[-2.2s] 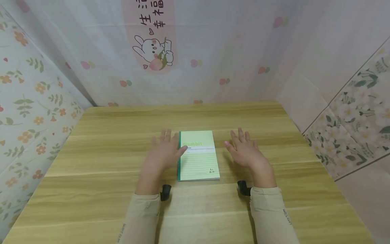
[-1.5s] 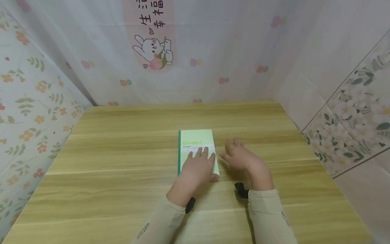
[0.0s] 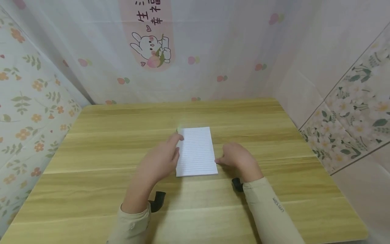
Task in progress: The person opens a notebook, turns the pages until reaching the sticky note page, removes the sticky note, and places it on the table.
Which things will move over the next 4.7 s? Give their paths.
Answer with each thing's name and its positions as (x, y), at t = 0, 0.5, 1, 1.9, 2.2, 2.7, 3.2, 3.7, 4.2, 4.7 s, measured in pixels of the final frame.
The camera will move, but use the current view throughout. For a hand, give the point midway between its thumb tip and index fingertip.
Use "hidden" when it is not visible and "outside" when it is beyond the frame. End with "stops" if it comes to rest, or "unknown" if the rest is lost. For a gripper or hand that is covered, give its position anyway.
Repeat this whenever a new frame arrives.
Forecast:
green-covered lined notebook: (196, 152) (184, 151) (180, 152) stops
left hand: (182, 145) (156, 148) (161, 158) (187, 156) (187, 156) (190, 156) (190, 161) unknown

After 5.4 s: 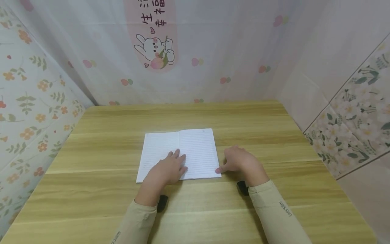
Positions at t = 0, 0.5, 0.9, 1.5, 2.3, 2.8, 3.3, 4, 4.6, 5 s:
left hand: (187, 162) (189, 162) (189, 162) (186, 160) (186, 158) (189, 159) (193, 165) (194, 165) (193, 154) (180, 152)
right hand: (226, 170) (225, 170) (226, 170) (226, 170) (225, 170) (223, 169) (221, 169) (217, 166) (219, 170) (219, 170)

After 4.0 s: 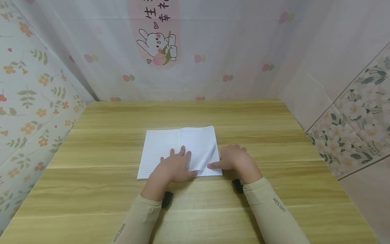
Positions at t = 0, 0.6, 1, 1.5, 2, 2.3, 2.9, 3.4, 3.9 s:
left hand: (195, 163) (195, 152) (182, 149) (184, 162) stops

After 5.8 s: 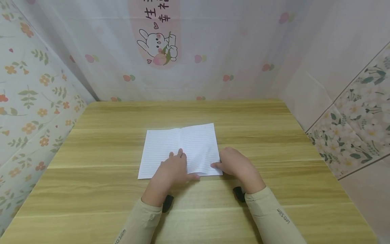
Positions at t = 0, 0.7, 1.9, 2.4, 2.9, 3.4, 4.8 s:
left hand: (194, 166) (188, 155) (179, 161) (179, 160) (179, 160) (179, 161) (182, 161)

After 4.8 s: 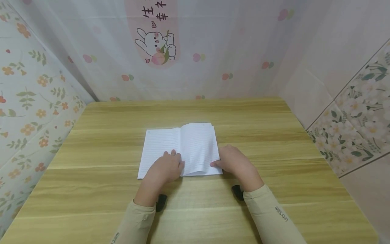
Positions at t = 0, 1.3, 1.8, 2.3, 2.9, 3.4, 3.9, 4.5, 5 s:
pink sticky note: hidden (195, 144) (195, 144) (195, 144) (195, 144) (195, 144) (192, 139) (189, 139) hidden
left hand: (182, 161) (178, 151) (175, 163) (174, 166) stops
right hand: (219, 165) (220, 166) (219, 165) (220, 166) (219, 164) (210, 147) (192, 147) (191, 147) (193, 143)

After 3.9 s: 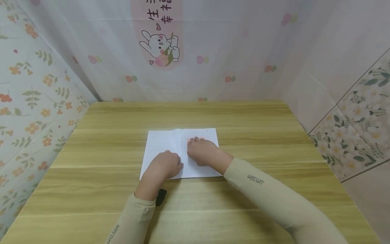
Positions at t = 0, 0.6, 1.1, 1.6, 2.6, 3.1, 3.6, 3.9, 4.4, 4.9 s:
pink sticky note: (194, 141) (192, 141) hidden hidden (246, 131) (247, 133) (255, 132) (251, 135) (255, 133) (253, 133)

